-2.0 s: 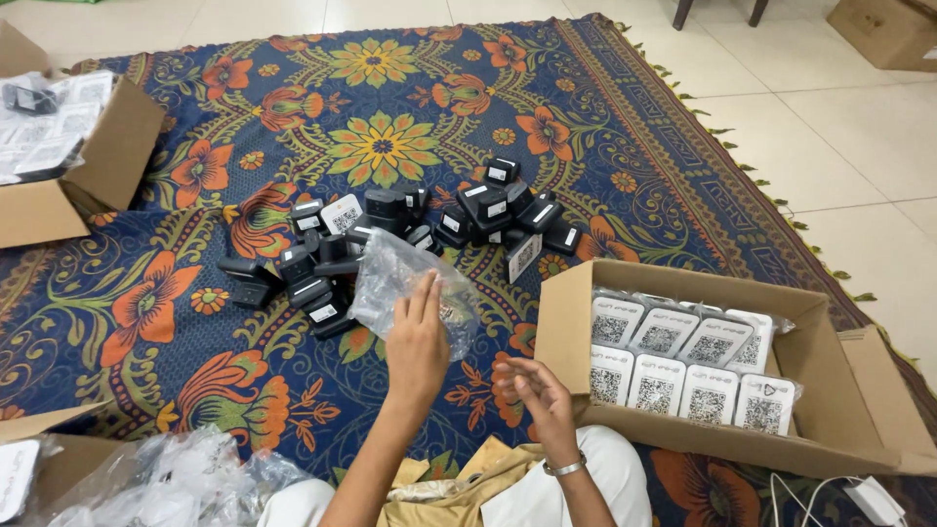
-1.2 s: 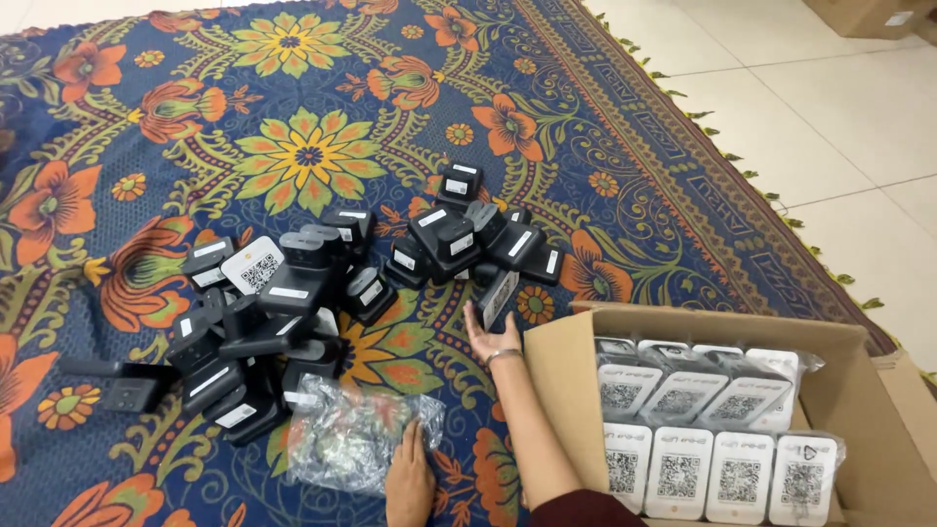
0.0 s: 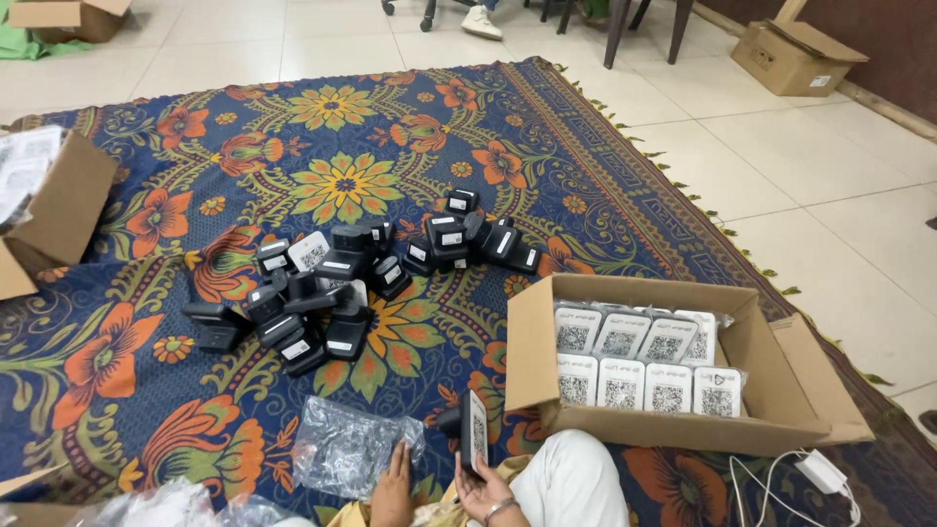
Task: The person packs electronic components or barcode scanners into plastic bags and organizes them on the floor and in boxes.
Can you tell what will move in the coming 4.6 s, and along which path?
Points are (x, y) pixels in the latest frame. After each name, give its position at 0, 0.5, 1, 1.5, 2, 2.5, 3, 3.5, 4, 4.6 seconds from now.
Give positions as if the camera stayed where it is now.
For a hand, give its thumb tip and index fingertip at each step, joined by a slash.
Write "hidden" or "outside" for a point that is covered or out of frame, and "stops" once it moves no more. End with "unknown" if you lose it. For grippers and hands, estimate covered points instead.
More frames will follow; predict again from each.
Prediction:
clear plastic bag: (356, 446) (364, 444) (435, 429) (432, 434) (436, 426) (432, 404) (446, 430) (390, 417) (422, 445) (399, 450)
black device with white QR face: (471, 430) (486, 411) (492, 417) (493, 418) (483, 429) (479, 434) (484, 440) (458, 444) (425, 450) (376, 476)
left hand: (405, 482)/(403, 441) (397, 460)/(400, 421) (418, 419)/(444, 375) (424, 419)/(453, 375) (432, 411)/(459, 372) (425, 407)/(454, 367) (440, 419)/(471, 382) (440, 462)/(471, 407) (480, 503)/(507, 450) (407, 478)/(395, 422)
right hand: (482, 451)/(469, 451) (501, 441)/(488, 438) (522, 450)/(507, 422) (521, 448)/(507, 419) (513, 457)/(506, 425) (508, 460)/(504, 428) (510, 465)/(505, 427) (490, 461)/(489, 433) (465, 461)/(471, 437) (409, 444)/(417, 438)

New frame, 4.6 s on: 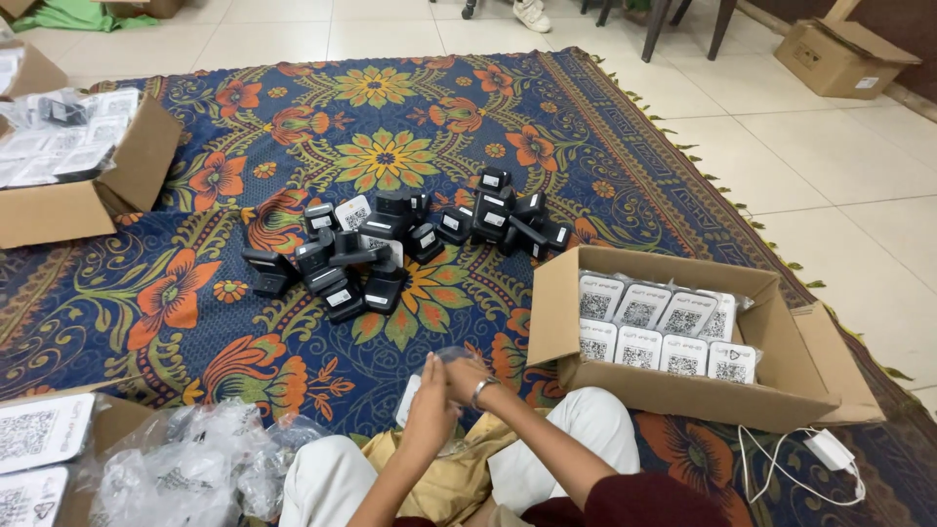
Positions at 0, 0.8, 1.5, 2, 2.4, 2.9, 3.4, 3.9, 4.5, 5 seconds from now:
clear plastic bag: (433, 386) (423, 396) (435, 399) (433, 404) (415, 411) (422, 422) (414, 417) (501, 337) (603, 312) (591, 331)
black device with white QR face: (414, 401) (421, 421) (434, 425) (433, 424) (418, 429) (423, 430) (414, 420) (504, 341) (603, 313) (591, 334)
left hand: (441, 407)/(434, 358) (401, 359)/(403, 355) (411, 359)/(393, 334) (414, 375)/(431, 376) (411, 389)/(418, 379) (427, 394)/(424, 377) (423, 394)/(402, 396) (468, 349)/(468, 346) (567, 358)/(578, 332) (554, 378)/(573, 350)
right hand: (441, 385)/(448, 381) (478, 381)/(458, 378) (470, 366)/(485, 332) (450, 382)/(448, 381) (418, 387)/(415, 375) (430, 385)/(426, 383) (463, 410)/(453, 414) (502, 372)/(509, 345) (605, 336)/(627, 297) (593, 352)/(607, 319)

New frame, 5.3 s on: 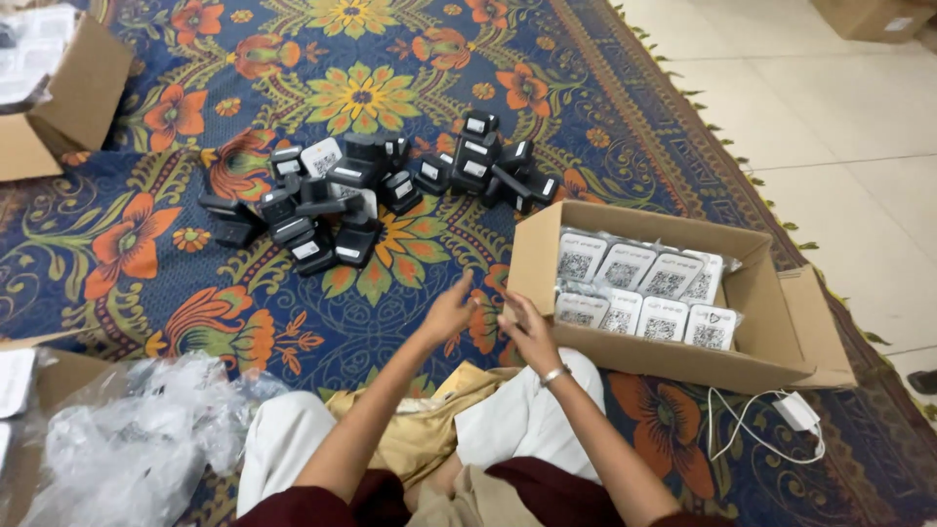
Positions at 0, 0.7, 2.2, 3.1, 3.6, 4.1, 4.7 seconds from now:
clear plastic bag: hidden hidden (406, 302) (408, 314) (400, 324) (384, 311) (382, 311)
left hand: (479, 299)/(469, 269) (276, 353)/(238, 333) (368, 284)/(378, 287) (357, 292)/(368, 288) (337, 301)/(347, 310) (301, 302)/(317, 306) (300, 304)/(316, 305)
right hand: (500, 319)/(507, 292) (293, 314)/(286, 327) (468, 296)/(445, 292) (452, 297)/(455, 294) (452, 297)/(452, 301) (466, 294)/(466, 294) (480, 292)/(476, 289)

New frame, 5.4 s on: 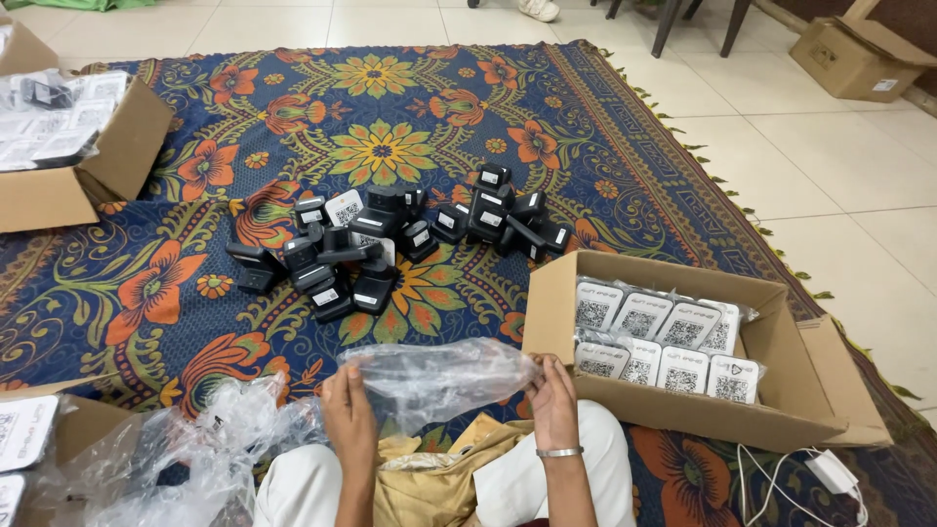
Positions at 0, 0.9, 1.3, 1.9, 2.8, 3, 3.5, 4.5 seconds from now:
clear plastic bag: (439, 378) (466, 378) (473, 348) (495, 351) (465, 358) (464, 360) (453, 363) (447, 352)
left hand: (353, 370)/(364, 364) (420, 318)/(427, 302) (392, 318)/(425, 340) (449, 321)/(461, 335) (421, 330)/(422, 291) (416, 331)/(414, 289) (405, 333)/(403, 296) (395, 338)/(386, 312)
right hand: (552, 362)/(541, 357) (492, 395)/(487, 374) (541, 340)/(545, 327) (581, 352)/(552, 339) (532, 366)/(525, 373) (537, 365)/(528, 372) (534, 367)/(543, 355) (517, 375)/(518, 361)

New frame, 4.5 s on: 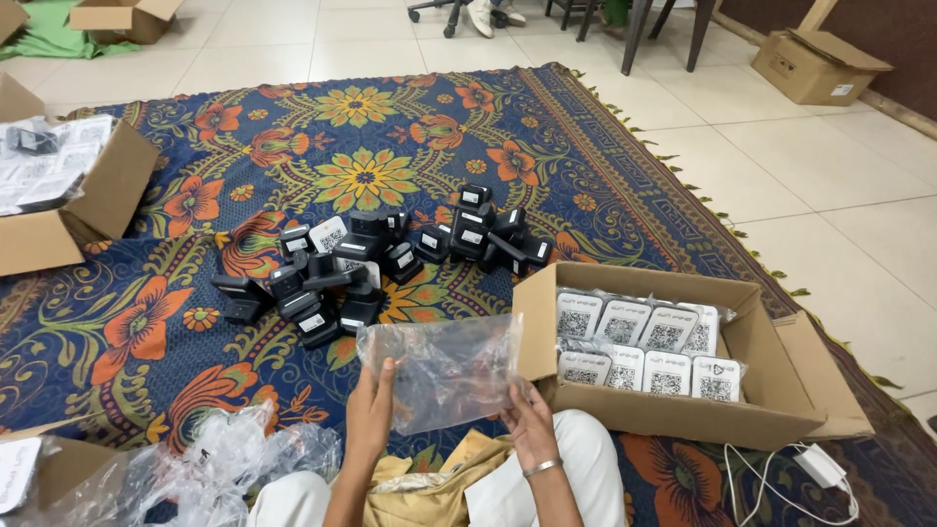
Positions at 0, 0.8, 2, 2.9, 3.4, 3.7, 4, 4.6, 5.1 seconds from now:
clear plastic bag: (439, 372) (437, 395) (370, 342) (358, 360) (361, 378) (370, 378) (377, 383) (439, 346) (449, 350)
black device with white QR face: (470, 230) (470, 230) (459, 216) (394, 380) (422, 428) (457, 422) (480, 409) (523, 354) (536, 330)
left hand: (385, 360)/(376, 336) (392, 405)/(393, 387) (409, 375)/(402, 372) (389, 404)/(394, 393) (406, 415)/(411, 394) (409, 421)/(416, 402) (398, 403)/(401, 386) (413, 343)/(428, 327) (429, 338)/(441, 319)
right hand: (512, 391)/(512, 378) (499, 437)/(494, 421) (481, 238)/(483, 201) (453, 439)/(461, 391) (442, 479)/(446, 431) (445, 481)/(446, 426) (445, 473)/(448, 420) (496, 357)/(499, 357) (534, 338)/(518, 341)

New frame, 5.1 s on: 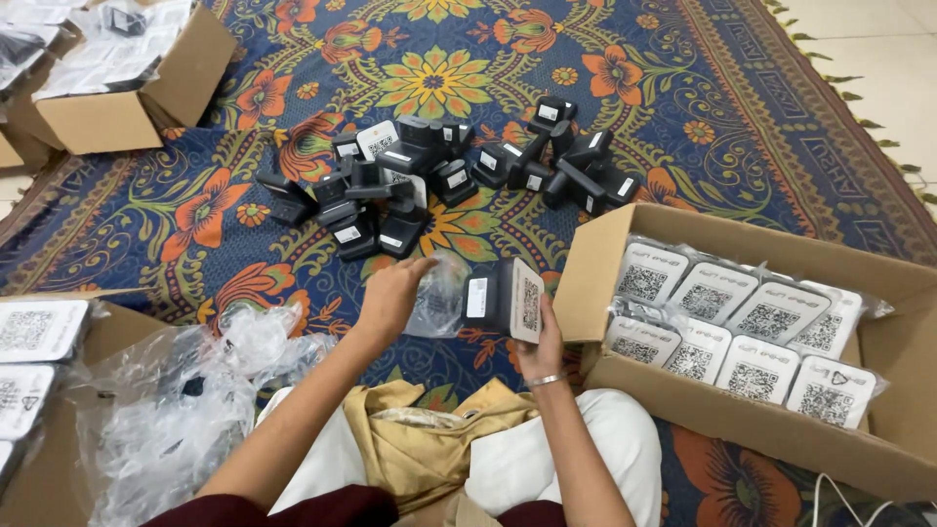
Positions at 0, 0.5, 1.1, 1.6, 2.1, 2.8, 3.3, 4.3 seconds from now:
clear plastic bag: (435, 296) (447, 302) (456, 305) (439, 344) (444, 351) (450, 333) (453, 332) (450, 347)
black device with white QR face: (507, 299) (490, 299) (454, 304) (431, 352) (430, 371) (434, 369) (435, 367) (434, 377)
left hand: (414, 279)/(431, 260) (438, 281)/(457, 250) (496, 351)/(521, 316) (484, 339)/(493, 305) (432, 302)/(459, 305) (429, 283)/(435, 277) (432, 290)/(442, 307) (451, 308)/(455, 307)
right hand: (547, 297)/(527, 297) (534, 301)/(520, 293) (480, 332)/(487, 324) (472, 332)/(486, 307) (455, 338)/(462, 337) (493, 304)/(509, 301) (464, 356)/(508, 307) (475, 330)/(478, 310)

